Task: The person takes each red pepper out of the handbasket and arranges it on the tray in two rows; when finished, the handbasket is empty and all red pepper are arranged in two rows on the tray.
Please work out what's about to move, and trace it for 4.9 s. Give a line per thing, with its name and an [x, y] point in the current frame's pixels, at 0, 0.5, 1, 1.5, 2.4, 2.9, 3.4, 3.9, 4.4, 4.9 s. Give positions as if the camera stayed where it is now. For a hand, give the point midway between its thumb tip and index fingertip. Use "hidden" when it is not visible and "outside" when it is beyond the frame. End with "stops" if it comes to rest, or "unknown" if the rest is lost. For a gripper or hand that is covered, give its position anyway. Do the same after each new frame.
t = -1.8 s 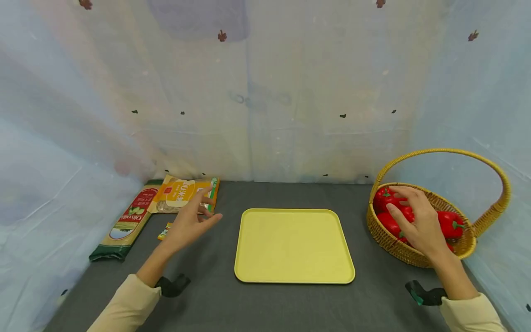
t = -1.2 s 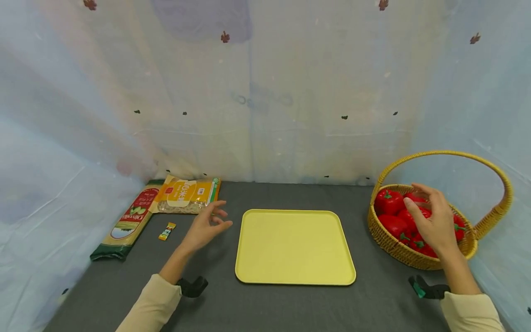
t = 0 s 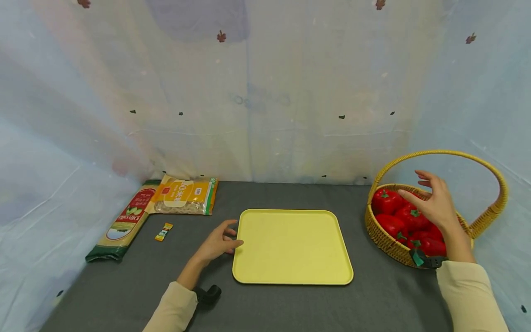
red bell pepper: [386, 201] [386, 201] [386, 201] [386, 201] [386, 201] [386, 201] [386, 202] [387, 200] [393, 195] [400, 193]
right hand: [408, 181] [408, 180] [404, 180] [401, 181] [394, 190] [390, 194] [389, 198] [389, 197] [399, 190] [408, 188]

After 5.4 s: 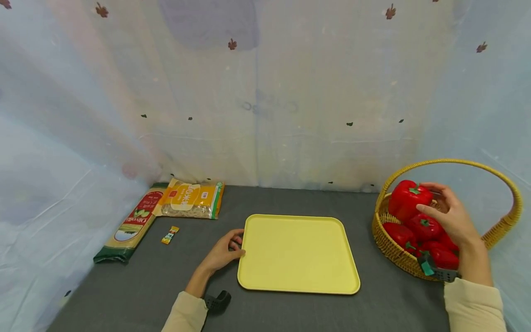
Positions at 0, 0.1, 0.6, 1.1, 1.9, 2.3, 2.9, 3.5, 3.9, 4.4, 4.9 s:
red bell pepper: [409, 200] [404, 201] [367, 202] [328, 205] [290, 213] [276, 214] [264, 217] stops
right hand: [419, 197] [414, 198] [376, 200] [334, 203] [294, 210] [280, 211] [268, 214] unknown

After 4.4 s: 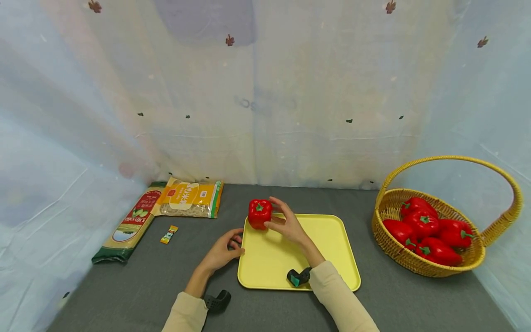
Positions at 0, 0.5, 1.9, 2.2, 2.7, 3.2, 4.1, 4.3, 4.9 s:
right hand: [265, 211] [275, 207] [388, 190] [400, 185] [413, 183] [419, 185] [416, 189] [411, 192] [409, 198]

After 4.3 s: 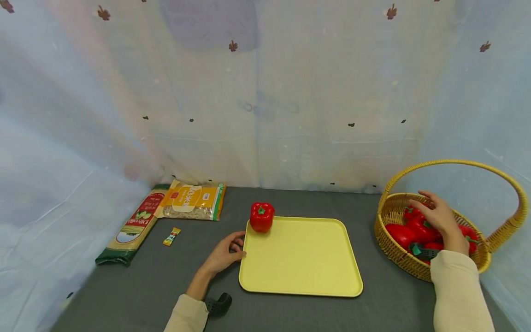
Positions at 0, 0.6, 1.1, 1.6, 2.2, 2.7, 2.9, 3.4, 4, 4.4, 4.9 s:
red bell pepper: [414, 213] [417, 210] [415, 210] [415, 210] [419, 205] [424, 194] [422, 194] [409, 196] [363, 203] [334, 204] [311, 208]
right hand: [414, 196] [412, 202] [410, 203] [415, 206] [420, 199] [429, 189] [428, 189] [419, 195] [370, 202] [340, 204] [316, 207]

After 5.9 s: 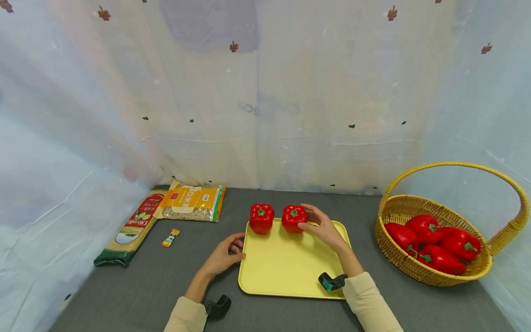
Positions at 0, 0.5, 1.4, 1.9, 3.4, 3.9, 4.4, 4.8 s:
right hand: [298, 215] [298, 215] [302, 214] [317, 207] [418, 198] [423, 197] [427, 196] [426, 200]

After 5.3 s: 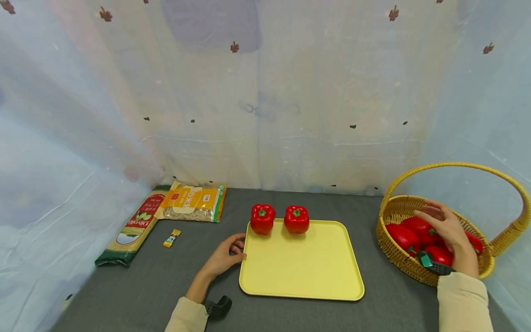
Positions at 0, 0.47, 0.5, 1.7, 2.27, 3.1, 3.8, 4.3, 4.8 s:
red bell pepper: [421, 231] [419, 230] [419, 229] [420, 210] [416, 204] [355, 213] [338, 220] stops
right hand: [419, 206] [413, 219] [413, 219] [419, 204] [420, 198] [353, 204] [328, 214] stops

